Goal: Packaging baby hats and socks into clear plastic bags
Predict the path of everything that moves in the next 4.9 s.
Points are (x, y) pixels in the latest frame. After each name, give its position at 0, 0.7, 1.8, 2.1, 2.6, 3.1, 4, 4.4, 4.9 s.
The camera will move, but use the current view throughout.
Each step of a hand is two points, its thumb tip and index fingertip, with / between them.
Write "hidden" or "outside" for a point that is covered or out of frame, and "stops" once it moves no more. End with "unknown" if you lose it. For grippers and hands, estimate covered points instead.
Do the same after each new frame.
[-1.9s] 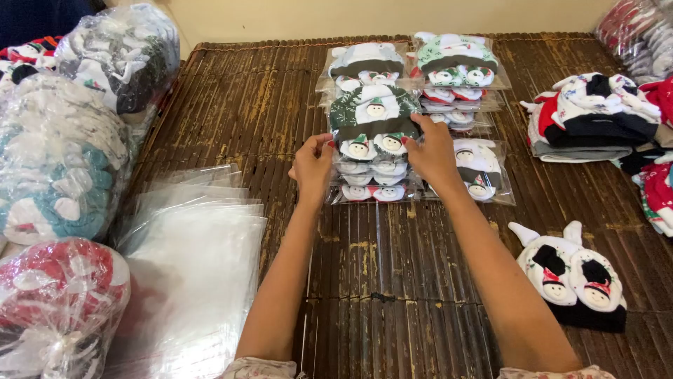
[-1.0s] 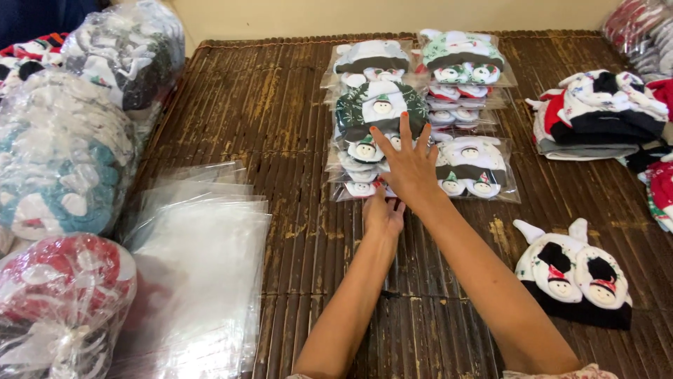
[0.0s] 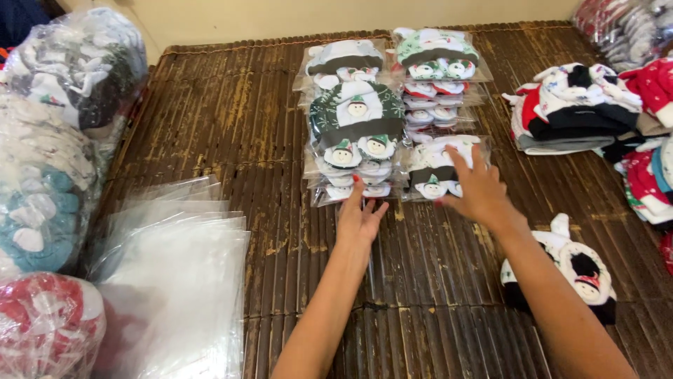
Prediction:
bagged dark green hat and socks set: (356, 124) (359, 115) (354, 90) (353, 89) (355, 88) (355, 88) (355, 88) (355, 88) (354, 81)
stack of bagged hat and socks sets: (355, 181) (354, 172) (351, 144) (350, 143) (353, 138) stops
bagged white hat set with olive brim: (444, 168) (438, 152) (427, 131) (428, 128) (433, 129) stops
left hand: (359, 176)/(354, 191) (352, 141)/(356, 163) (346, 119)/(351, 140) (349, 119)/(347, 148) (352, 139)/(335, 144) (340, 121)/(325, 122) (339, 158)/(335, 152) (350, 177)/(348, 168) (337, 115)/(339, 113)
right hand: (442, 201)/(449, 148) (427, 182)/(421, 152) (418, 158)/(412, 133) (418, 156)/(412, 130) (466, 208)/(463, 187) (515, 319)/(513, 299) (547, 309)/(555, 277) (546, 310)/(555, 280) (541, 311)/(551, 279)

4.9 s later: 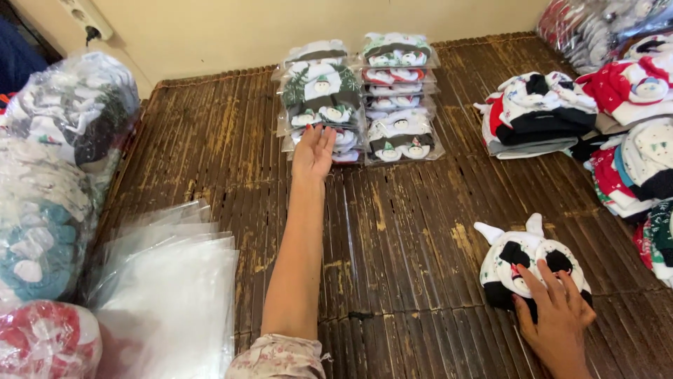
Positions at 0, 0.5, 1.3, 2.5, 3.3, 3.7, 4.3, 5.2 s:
white eared baby hat with black brim: (534, 270) (532, 266) (399, 297) (391, 289) (397, 290) (395, 291) (400, 291) (394, 285)
white baby sock with snowman face: (514, 265) (515, 263) (382, 295) (367, 293) (434, 264) (430, 269) (440, 273) (378, 341)
white baby sock with snowman face: (558, 264) (559, 261) (417, 293) (454, 273) (464, 281) stops
left hand: (310, 129)/(314, 127) (327, 168)/(326, 159) (366, 286)/(357, 266) (346, 268)/(346, 256) (384, 313)/(386, 303) (387, 311)/(393, 305) (383, 307)/(391, 295) (353, 274)/(342, 251)
right hand: (517, 302)/(524, 270) (525, 300)/(527, 266) (439, 279)/(428, 263) (462, 256)/(464, 240) (454, 246)/(444, 246) (441, 252)/(435, 254) (443, 265)/(446, 250) (391, 373)/(377, 331)

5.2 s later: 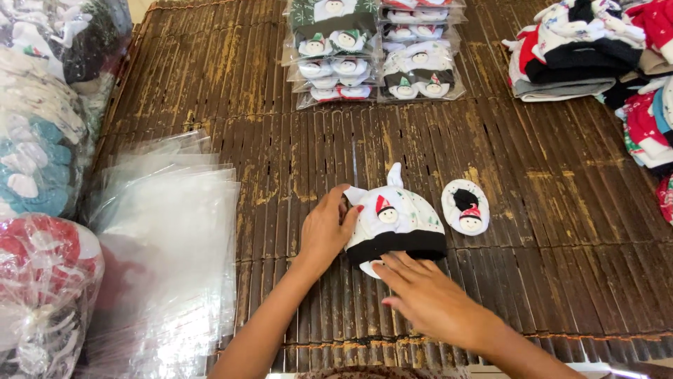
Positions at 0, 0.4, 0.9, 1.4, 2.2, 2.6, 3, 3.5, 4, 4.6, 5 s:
white eared baby hat with black brim: (395, 223) (398, 223) (394, 219) (393, 214) (398, 218) (396, 217) (396, 218) (398, 220) (395, 219) (394, 209) (396, 210)
left hand: (355, 210)/(345, 187) (370, 222)/(364, 192) (359, 188)/(348, 181) (363, 195)/(362, 164) (378, 184)/(377, 175) (355, 169)/(358, 154) (379, 168)/(381, 163) (397, 183)/(393, 181) (415, 185)/(405, 183) (410, 167)/(389, 154) (392, 193)/(391, 190)
right hand: (386, 300)/(375, 264) (412, 186)/(418, 188) (403, 180)/(414, 165) (404, 172)/(398, 149) (377, 233)/(377, 210) (380, 232)/(375, 214) (393, 234)/(384, 221) (411, 248)/(387, 225) (410, 247)/(381, 224) (411, 241)/(384, 210) (416, 223)/(408, 206)

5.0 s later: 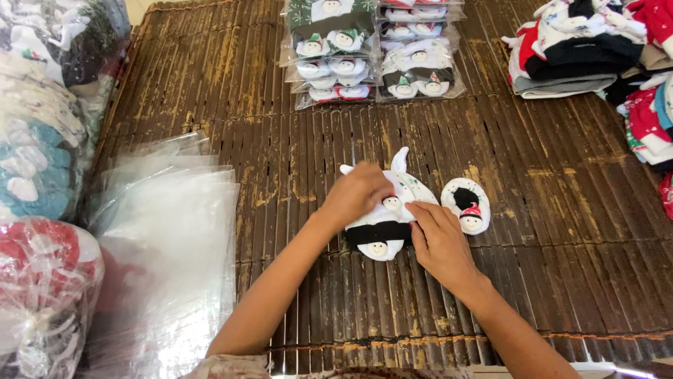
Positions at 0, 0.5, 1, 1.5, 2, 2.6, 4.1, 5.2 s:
white baby sock with snowman face: (379, 248) (379, 248) (376, 250) (367, 250) (370, 257) (371, 258) (386, 264) (386, 264)
white baby sock with snowman face: (466, 205) (466, 205) (466, 205) (466, 205) (466, 205) (466, 205) (458, 205) (418, 250)
left hand: (389, 194)/(388, 191) (371, 189)/(385, 184) (363, 249)/(365, 231) (360, 237)/(359, 233) (358, 238)/(357, 234) (359, 248)/(361, 236) (395, 241)/(399, 227) (398, 231)/(397, 229)
right hand: (413, 224)/(405, 206) (406, 227)/(401, 214) (384, 263)/(384, 251) (380, 251)/(382, 252) (385, 271)/(382, 263) (382, 248)/(384, 245) (466, 218)/(455, 204) (431, 269)/(419, 244)

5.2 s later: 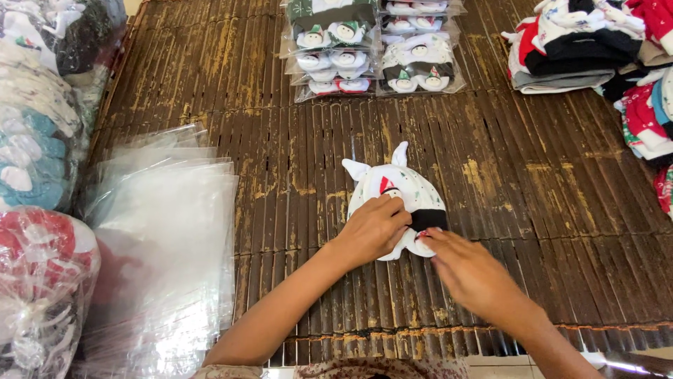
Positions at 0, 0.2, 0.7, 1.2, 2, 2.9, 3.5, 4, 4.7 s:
left hand: (403, 223)/(402, 222) (407, 229)/(416, 219) (407, 235)/(424, 220) (400, 236)/(415, 232) (365, 241)/(373, 225) (358, 228)/(362, 225) (377, 234)/(376, 230) (285, 215)/(285, 202) (178, 213)/(174, 214)
right hand: (436, 261)/(423, 237) (452, 243)/(442, 231) (441, 229)/(436, 230) (434, 219)/(435, 217) (390, 240)/(391, 237) (421, 213)/(417, 210) (434, 226)/(430, 221) (443, 210)/(438, 206) (438, 215)/(432, 208)

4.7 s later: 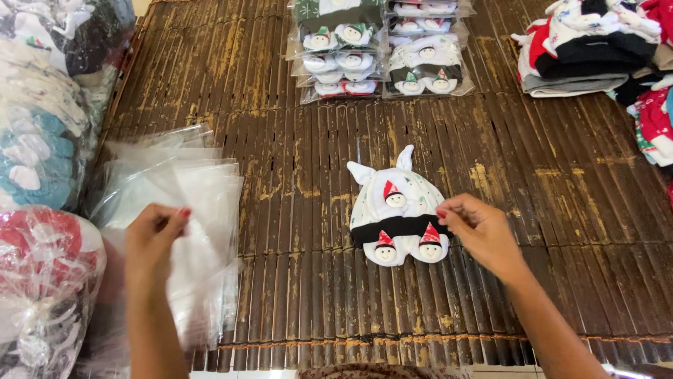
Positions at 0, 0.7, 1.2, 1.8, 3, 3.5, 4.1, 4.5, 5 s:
white eared baby hat with black brim: (400, 207) (400, 207) (401, 201) (402, 202) (413, 250) (419, 242) (411, 240) stops
white baby sock with snowman face: (385, 251) (385, 251) (385, 251) (390, 247) (413, 296) (415, 294) (405, 288) stops
white baby sock with snowman face: (430, 247) (430, 247) (430, 247) (436, 243) (455, 289) (451, 286) (447, 282) (440, 287) (441, 285)
clear plastic bag: (179, 253) (347, 157) (353, 163) (363, 166) (368, 177) (365, 168) (351, 163) stops
left hand: (184, 214)/(180, 215) (372, 229)/(373, 188) (379, 193)/(378, 190) (385, 211)/(383, 200) (402, 220)/(406, 219) (398, 205)/(400, 203) (409, 192)/(413, 183) (407, 190)/(416, 174) (417, 204)/(429, 185)
right hand: (444, 218)/(438, 210) (396, 178)/(399, 184) (428, 197)/(444, 199) (403, 207)/(414, 196) (426, 240)/(429, 213) (391, 249)/(383, 221) (385, 246)/(385, 225) (400, 230)/(402, 213) (397, 231)/(393, 215)

